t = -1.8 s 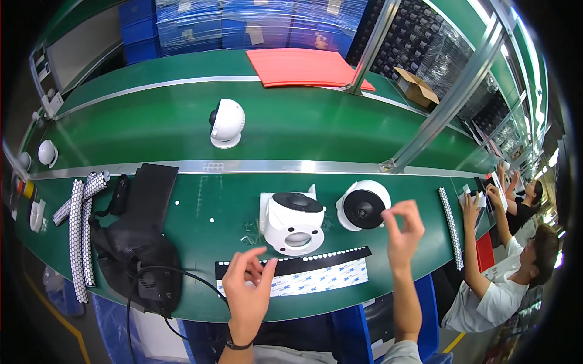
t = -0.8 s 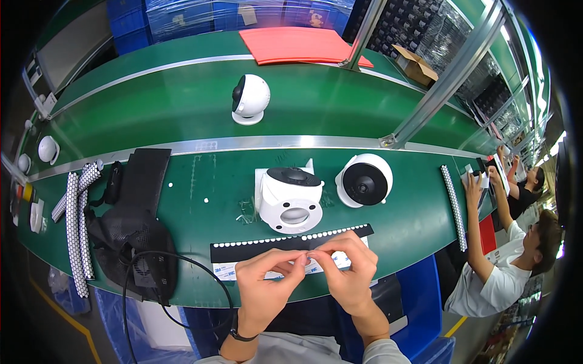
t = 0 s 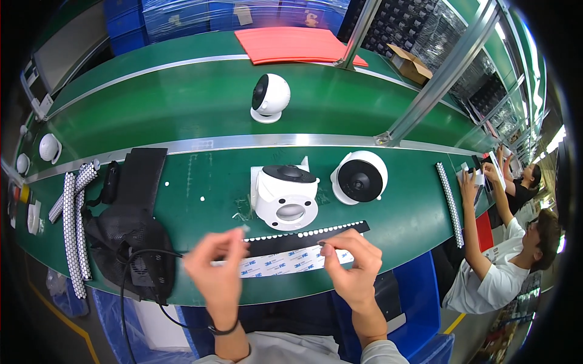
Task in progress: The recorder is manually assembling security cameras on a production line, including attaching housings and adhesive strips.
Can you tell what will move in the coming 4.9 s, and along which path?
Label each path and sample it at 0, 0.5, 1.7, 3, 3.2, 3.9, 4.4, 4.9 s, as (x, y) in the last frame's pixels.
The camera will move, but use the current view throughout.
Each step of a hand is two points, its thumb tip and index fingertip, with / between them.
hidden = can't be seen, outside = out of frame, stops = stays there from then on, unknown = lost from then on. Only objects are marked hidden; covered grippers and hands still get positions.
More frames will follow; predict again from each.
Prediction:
white security camera with black face: (286, 196) (286, 196) (286, 196) (281, 195) (284, 195) (286, 204) (285, 194) (279, 83)
left hand: (237, 236)/(237, 235) (291, 262)/(290, 260) (290, 234)/(283, 235) (291, 233)/(286, 234) (288, 233)/(285, 233) (250, 234)/(265, 232) (266, 241)/(259, 228) (291, 258)/(283, 243)
right hand: (324, 247)/(323, 243) (303, 256)/(301, 249) (304, 229)/(306, 226) (303, 228)/(315, 217) (294, 226)/(301, 213) (320, 243)/(317, 229) (298, 232)/(271, 158) (282, 103)/(283, 64)

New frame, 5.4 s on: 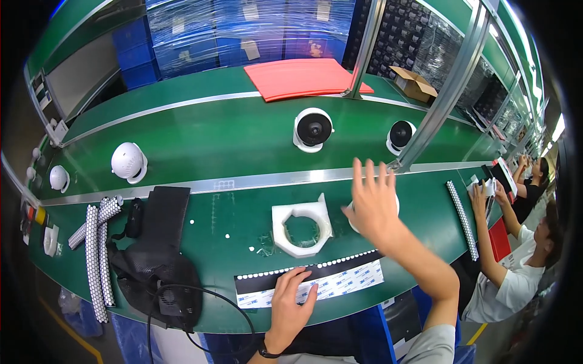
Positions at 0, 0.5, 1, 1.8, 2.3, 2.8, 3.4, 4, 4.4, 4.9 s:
white security camera with black face: (373, 209) (375, 202) (309, 230) (309, 222) (309, 222) (309, 222) (309, 222) (310, 221) (310, 223) (315, 219)
left hand: (314, 286)/(308, 273) (314, 279)/(309, 267) (317, 255)/(274, 220) (332, 306)/(313, 276) (334, 305)/(311, 278) (331, 306)/(308, 279) (320, 298)/(303, 272) (302, 226)/(286, 207) (301, 225)/(286, 205) (300, 217)/(290, 208)
right hand: (349, 208)/(358, 159) (375, 219)/(377, 176) (316, 218)/(304, 188) (314, 274)/(318, 268) (315, 279)/(310, 266) (313, 277)/(311, 269) (323, 253)/(325, 249) (305, 203)/(305, 196) (303, 204)/(303, 198) (319, 193)/(324, 191)

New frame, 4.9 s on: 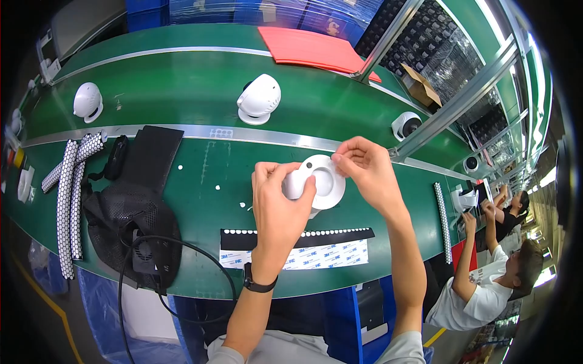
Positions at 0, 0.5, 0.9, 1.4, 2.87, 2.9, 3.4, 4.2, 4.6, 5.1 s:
left hand: (308, 177)/(298, 166) (309, 164)/(302, 169) (309, 165)/(302, 170) (310, 166)/(302, 170) (303, 174)/(302, 175) (302, 174)/(302, 175) (303, 175)/(302, 175) (306, 185)/(302, 174) (304, 185)/(299, 174) (313, 178)/(306, 176)
right hand: (332, 155)/(335, 155) (335, 160)/(336, 166) (334, 164)/(336, 168) (315, 116)/(330, 100) (319, 179)/(315, 170) (318, 179)/(314, 171) (316, 171)/(318, 167) (316, 172)/(319, 168) (315, 169)/(324, 166) (348, 181)/(348, 173)

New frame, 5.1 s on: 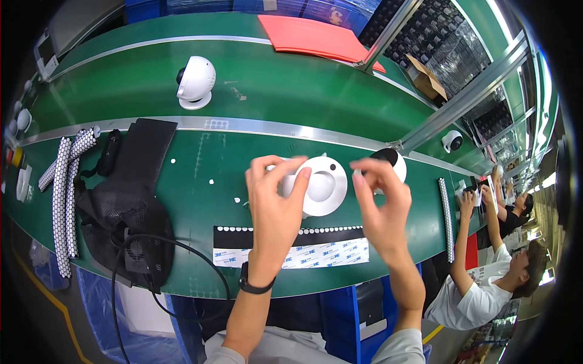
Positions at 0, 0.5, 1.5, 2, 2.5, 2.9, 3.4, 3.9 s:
black and white sheet of adhesive pads: (295, 248) (296, 249) (300, 262) (301, 264) stops
left hand: (311, 174)/(303, 172) (304, 269)/(294, 244) (291, 254)/(285, 251) (295, 255)/(290, 249) (295, 251)/(290, 245) (292, 251)/(286, 244) (290, 253)/(283, 248) (307, 221)/(301, 210)
right hand: (349, 179)/(349, 170) (299, 238)/(297, 225) (302, 252)/(304, 243) (303, 253)/(303, 245) (304, 249)/(307, 243) (311, 255)/(305, 247) (310, 261)/(306, 251) (319, 210)/(322, 196)

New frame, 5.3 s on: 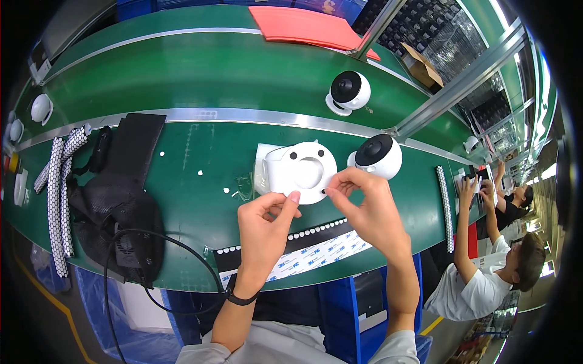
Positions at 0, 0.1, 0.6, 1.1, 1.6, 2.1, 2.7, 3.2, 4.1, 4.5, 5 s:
white security camera with black face: (301, 173) (302, 173) (301, 173) (298, 178) (291, 185) (247, 166) (299, 66) (365, 86) stops
white security camera with black face: (377, 157) (377, 157) (377, 157) (377, 157) (377, 157) (377, 157) (377, 157) (377, 157) (300, 169) (295, 171) (295, 171)
left hand: (297, 193)/(297, 205) (297, 193)/(297, 204) (298, 194)/(298, 203) (298, 195)/(298, 205) (278, 199)/(290, 219) (262, 235)/(258, 202) (254, 206)/(231, 170) (278, 225)/(267, 195) (318, 199)/(283, 144) (300, 269)/(282, 222) (303, 296)/(279, 258)
right hand: (328, 192)/(332, 187) (328, 192)/(331, 188) (328, 192)/(332, 187) (322, 191)/(315, 182) (323, 206)/(312, 186) (336, 211)/(329, 150) (302, 90)/(310, 42) (335, 150)/(354, 100) (318, 164)/(319, 129) (341, 173)/(348, 165) (289, 247)/(282, 237)

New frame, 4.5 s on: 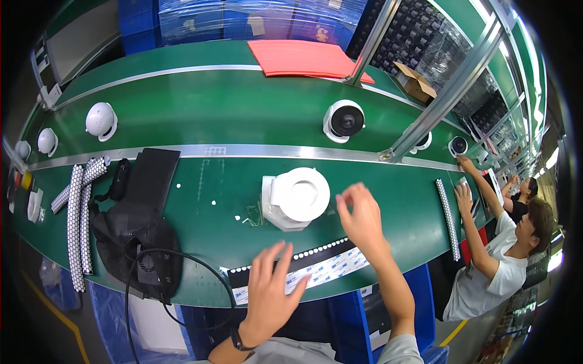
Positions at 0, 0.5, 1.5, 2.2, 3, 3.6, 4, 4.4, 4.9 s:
left hand: (306, 284)/(287, 242) (311, 310)/(287, 276) (307, 293)/(285, 265) (283, 191)/(280, 175) (285, 184)/(280, 178) (290, 171)/(285, 177) (291, 173)/(286, 179) (283, 203)/(277, 190) (294, 302)/(291, 283)
right hand: (337, 196)/(344, 188) (295, 265)/(289, 257) (310, 228)/(313, 223) (297, 174)/(297, 168) (316, 168)/(324, 161) (321, 178)/(324, 179) (322, 180)/(327, 181) (311, 183)/(315, 192) (277, 265)/(273, 248)

